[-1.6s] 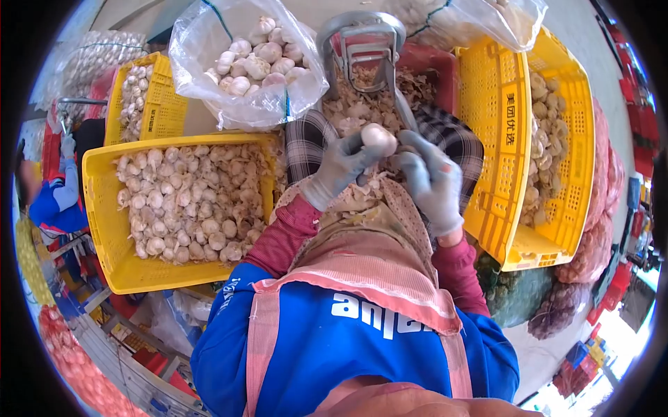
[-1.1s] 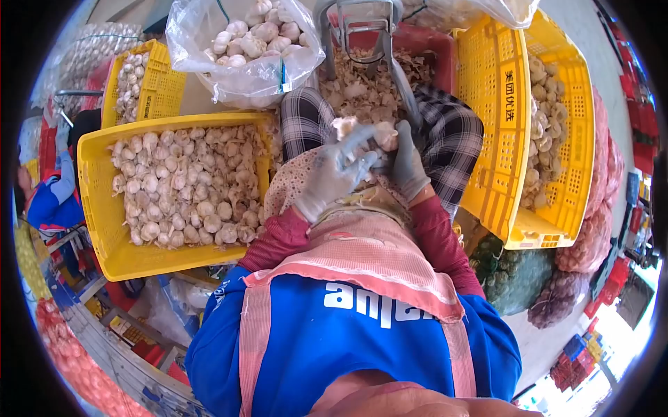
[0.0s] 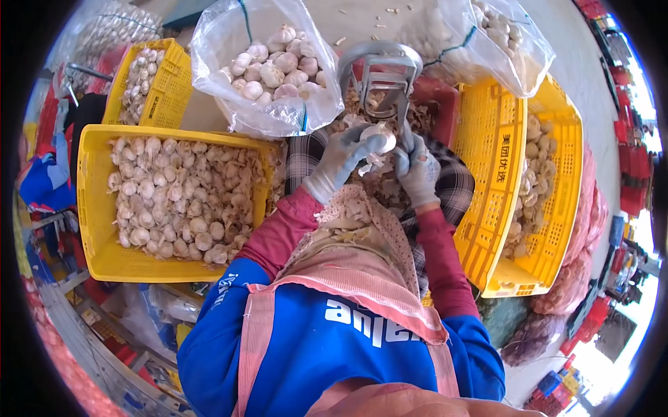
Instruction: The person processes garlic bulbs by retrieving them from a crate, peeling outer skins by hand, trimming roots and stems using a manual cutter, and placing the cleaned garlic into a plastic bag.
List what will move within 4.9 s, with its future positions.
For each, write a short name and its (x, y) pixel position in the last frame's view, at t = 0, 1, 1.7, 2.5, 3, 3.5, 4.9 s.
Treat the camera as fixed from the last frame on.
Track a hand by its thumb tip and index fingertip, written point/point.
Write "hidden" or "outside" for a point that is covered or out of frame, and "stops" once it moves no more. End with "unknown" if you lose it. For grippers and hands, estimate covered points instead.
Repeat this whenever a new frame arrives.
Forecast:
metal garlic cutter lever: (403, 113) (406, 126) stops
garlic bulb: (378, 139) (395, 197) (390, 201) (392, 199) (327, 89) hidden hidden
left hand: (377, 140)/(383, 136) (393, 182)/(403, 192) (388, 197)/(394, 193) (374, 190)/(380, 197) (359, 183)/(357, 172) (226, 174)/(222, 169) (343, 165)/(361, 165)
right hand: (396, 149)/(408, 137) (417, 174)/(392, 169) (408, 191)/(383, 195) (413, 184)/(384, 201) (361, 99)/(348, 109) (382, 194)/(374, 194) (369, 185)/(375, 174)

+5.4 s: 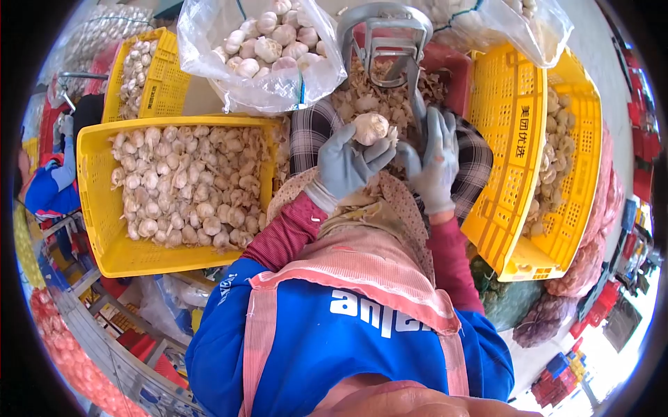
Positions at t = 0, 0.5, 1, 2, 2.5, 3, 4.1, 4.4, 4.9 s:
garlic bulb: (371, 129) (389, 178) (377, 131) (403, 154) (387, 132) (386, 103) (401, 167) (395, 187) (393, 184)
left hand: (345, 121)/(378, 118) (381, 166)/(391, 177) (354, 125)/(379, 124) (389, 138)/(390, 150) (393, 151)/(390, 112) (397, 118)/(391, 89) (386, 158)/(379, 158) (401, 178)/(402, 164) (376, 143)/(380, 145)
right hand: (404, 142)/(434, 110) (396, 149)/(391, 143) (421, 133)/(425, 118) (411, 152)/(401, 149) (448, 135)/(449, 119) (446, 152)/(432, 151) (422, 156)/(398, 163) (416, 172)/(393, 185) (415, 176)/(383, 173)

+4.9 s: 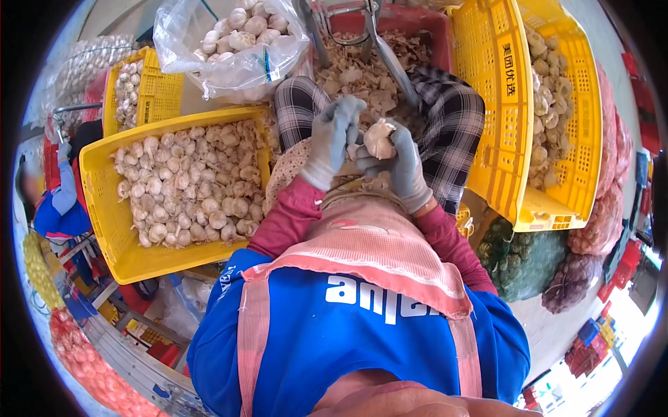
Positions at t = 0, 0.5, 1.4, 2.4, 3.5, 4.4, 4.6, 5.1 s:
garlic bulb: (380, 140) (393, 144) (395, 138) (360, 93) hidden hidden hidden hidden
garlic bulb: hidden hidden hidden hidden (233, 129) (246, 121) (249, 118) (371, 142)
left hand: (353, 101)/(362, 106) (385, 136)/(386, 130) (383, 146)/(387, 148) (362, 131)/(364, 125) (222, 149)/(224, 140) (280, 123)/(265, 105) (255, 120)/(244, 105) (382, 145)/(375, 108)
right hand: (399, 126)/(368, 131) (420, 129)/(395, 112) (419, 118)/(387, 130) (368, 103)/(364, 81) (333, 134)/(330, 119) (359, 146)/(357, 138) (365, 145)/(360, 136) (384, 126)/(371, 119)

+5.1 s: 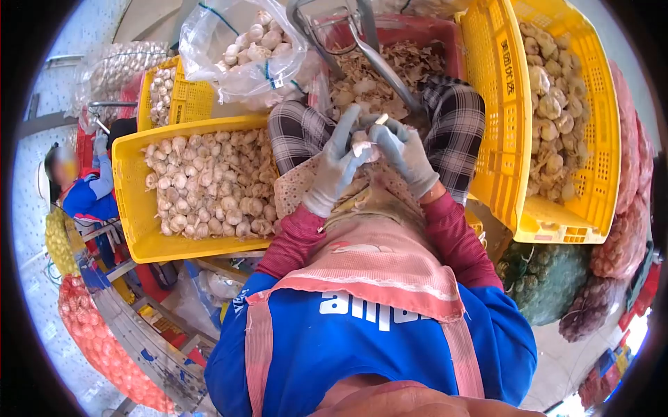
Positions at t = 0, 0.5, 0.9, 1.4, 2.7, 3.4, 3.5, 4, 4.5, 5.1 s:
garlic bulb: (362, 144) (371, 179) (363, 170) (363, 128) (380, 123) (369, 126) (370, 124) (364, 125) (340, 83) (346, 70)
left hand: (371, 147)/(367, 112) (372, 172)/(374, 161) (353, 167)/(363, 160) (353, 120)/(365, 113) (361, 124)/(367, 116) (358, 123)/(374, 111) (362, 129)/(372, 108) (374, 140)/(365, 111) (336, 89)/(340, 70) (344, 77)/(351, 66)
right hand: (375, 129)/(365, 123) (388, 154)/(381, 145) (389, 162)/(375, 153) (423, 82)/(423, 60) (391, 125)/(384, 109) (372, 144)/(375, 109) (371, 134)/(372, 108) (367, 115)/(361, 110) (387, 91)/(387, 93) (386, 91)/(389, 84)

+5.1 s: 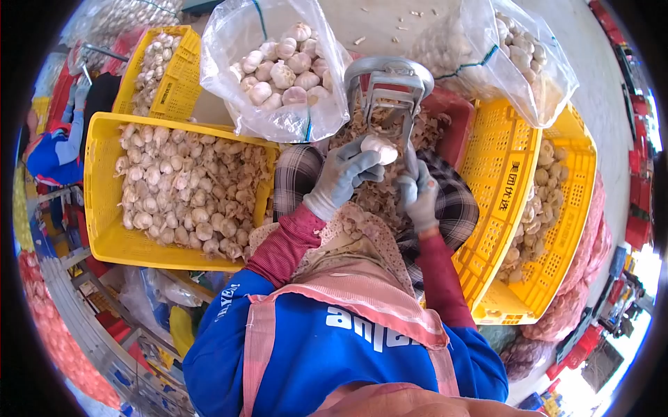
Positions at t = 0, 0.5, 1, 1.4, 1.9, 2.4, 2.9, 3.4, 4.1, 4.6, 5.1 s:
metal garlic cutter lever: (407, 141) (419, 134) (427, 129) (424, 127) (408, 148) (408, 148) (408, 148) (408, 148) (421, 159) (408, 144) (404, 141)
garlic bulb: hidden hidden hidden (202, 201) (358, 196) (362, 206) (364, 215) (356, 215) (364, 165) (374, 165) (390, 208)
left hand: (378, 162)/(383, 145) (179, 137)/(176, 128) (209, 216)/(195, 199) (191, 201)/(201, 191) (339, 184)/(362, 186) (355, 205)/(368, 195) (358, 222)/(365, 202) (358, 206)/(362, 192) (367, 167)/(367, 145) (372, 158)/(382, 147) (376, 188)/(385, 189)
right hand: (400, 173)/(404, 166) (401, 163)/(407, 157) (409, 161)/(409, 147) (407, 164)/(408, 159) (365, 209)/(372, 181) (368, 200)/(352, 199) (378, 211)/(363, 195) (362, 220)/(364, 202) (440, 217)/(418, 214) (409, 179)/(425, 162) (412, 208)/(393, 197)

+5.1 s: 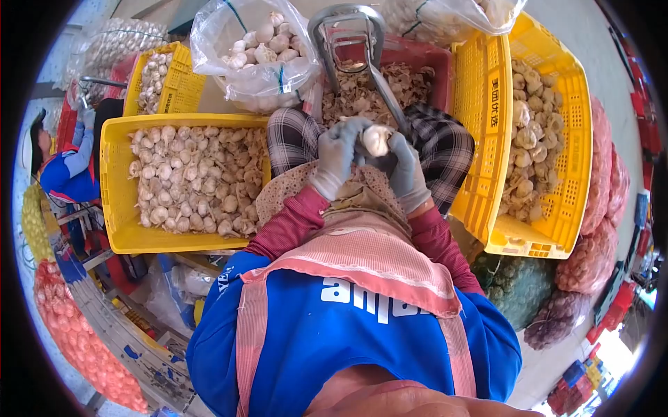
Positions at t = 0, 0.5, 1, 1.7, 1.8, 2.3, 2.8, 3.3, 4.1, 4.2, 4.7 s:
metal garlic cutter lever: (379, 81) (379, 81) (379, 81) (379, 81) (379, 81) (379, 74) (379, 80) (385, 83) (395, 66) (395, 68) (373, 77)
garlic bulb: (377, 140) (386, 143) (363, 139) (353, 108) (352, 97) (355, 89) (354, 87) hidden hidden hidden hidden
garlic bulb: hidden hidden hidden hidden hidden hidden hidden hidden hidden (231, 199) (295, 130)
left hand: (358, 122)/(370, 125) (372, 147)/(376, 147) (368, 152)/(364, 119) (342, 111)/(350, 92) (340, 100)/(351, 84) (329, 86)/(358, 84) (328, 88)/(355, 86) (251, 107)/(274, 98) (241, 204)/(227, 189) (238, 204)/(227, 187) (277, 133)/(298, 115)
right hand: (396, 133)/(378, 130) (410, 140)/(388, 131) (376, 147)/(384, 123) (391, 99)/(399, 83) (390, 108)/(389, 101) (406, 108)/(392, 111) (382, 102)/(382, 98) (389, 106)/(387, 99) (397, 99)/(394, 91) (397, 100)/(392, 94) (346, 148)/(346, 123)

